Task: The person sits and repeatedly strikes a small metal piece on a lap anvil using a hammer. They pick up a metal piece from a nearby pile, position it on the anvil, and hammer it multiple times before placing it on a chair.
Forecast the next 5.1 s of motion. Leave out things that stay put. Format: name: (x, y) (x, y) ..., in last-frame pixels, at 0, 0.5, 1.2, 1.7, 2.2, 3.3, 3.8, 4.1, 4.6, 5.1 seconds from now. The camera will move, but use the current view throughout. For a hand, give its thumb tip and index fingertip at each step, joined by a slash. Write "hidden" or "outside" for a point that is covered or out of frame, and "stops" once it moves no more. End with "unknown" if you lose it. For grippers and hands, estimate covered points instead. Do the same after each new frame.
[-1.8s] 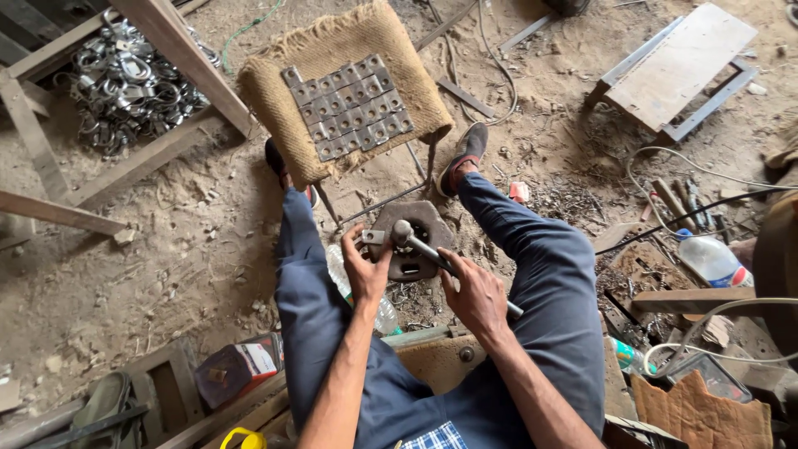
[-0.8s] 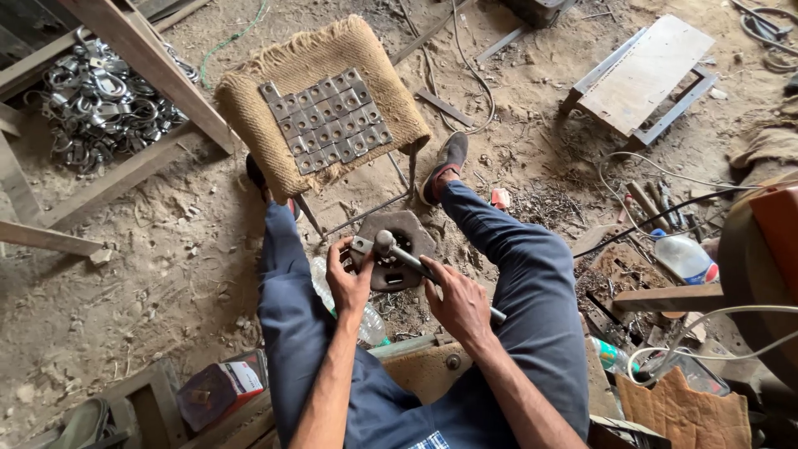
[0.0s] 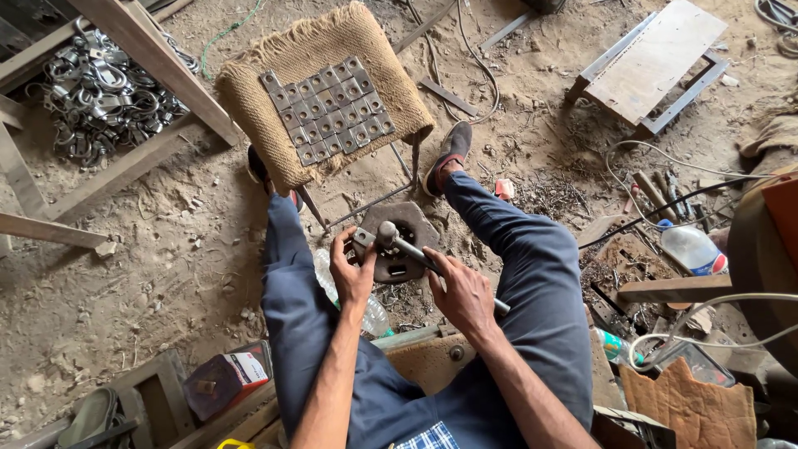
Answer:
ball-peen hammer: (418, 254) (418, 255) (418, 255) (417, 254) (416, 257) (417, 257) (407, 255) (406, 255) (396, 242) (396, 243)
small metal clamp with hole: (362, 239) (362, 239) (362, 240) (361, 238) (340, 257) (370, 263) (358, 244) (364, 241) stops
left hand: (378, 244)/(356, 230) (377, 243)/(356, 230) (376, 244)/(355, 230) (376, 246)/(357, 231) (351, 241)/(331, 233) (386, 255)/(365, 239) (368, 244)/(348, 233) (378, 246)/(353, 230) stops
right hand: (429, 272)/(429, 246) (431, 273)/(430, 246) (431, 271)/(429, 246) (431, 275)/(430, 247) (427, 277)/(426, 251) (441, 288)/(423, 254) (427, 285)/(412, 253) (425, 282)/(414, 247) (417, 272)/(403, 243) (415, 273)/(402, 244)

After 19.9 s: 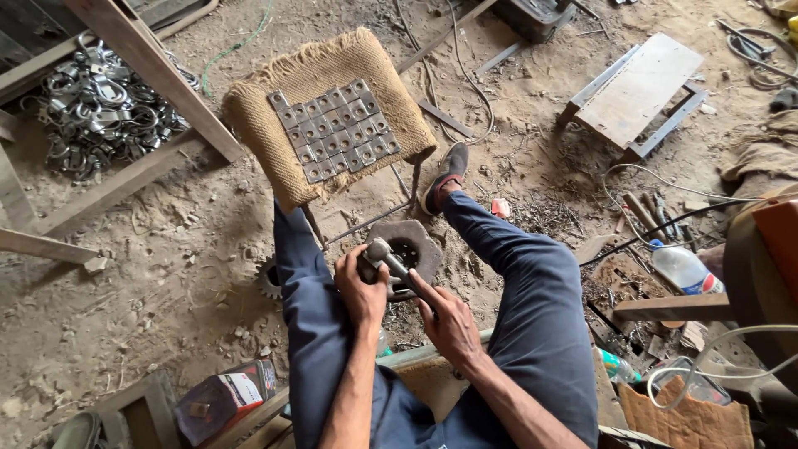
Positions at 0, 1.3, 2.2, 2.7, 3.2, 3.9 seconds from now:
ball-peen hammer: (403, 273) (403, 269) (407, 271) (410, 266) (413, 263) (417, 260)
right hand: (419, 303)/(415, 268) (420, 299)/(417, 263) (416, 295)/(415, 264) (421, 291)/(420, 261) (421, 289)/(422, 257) (425, 289)/(426, 253)

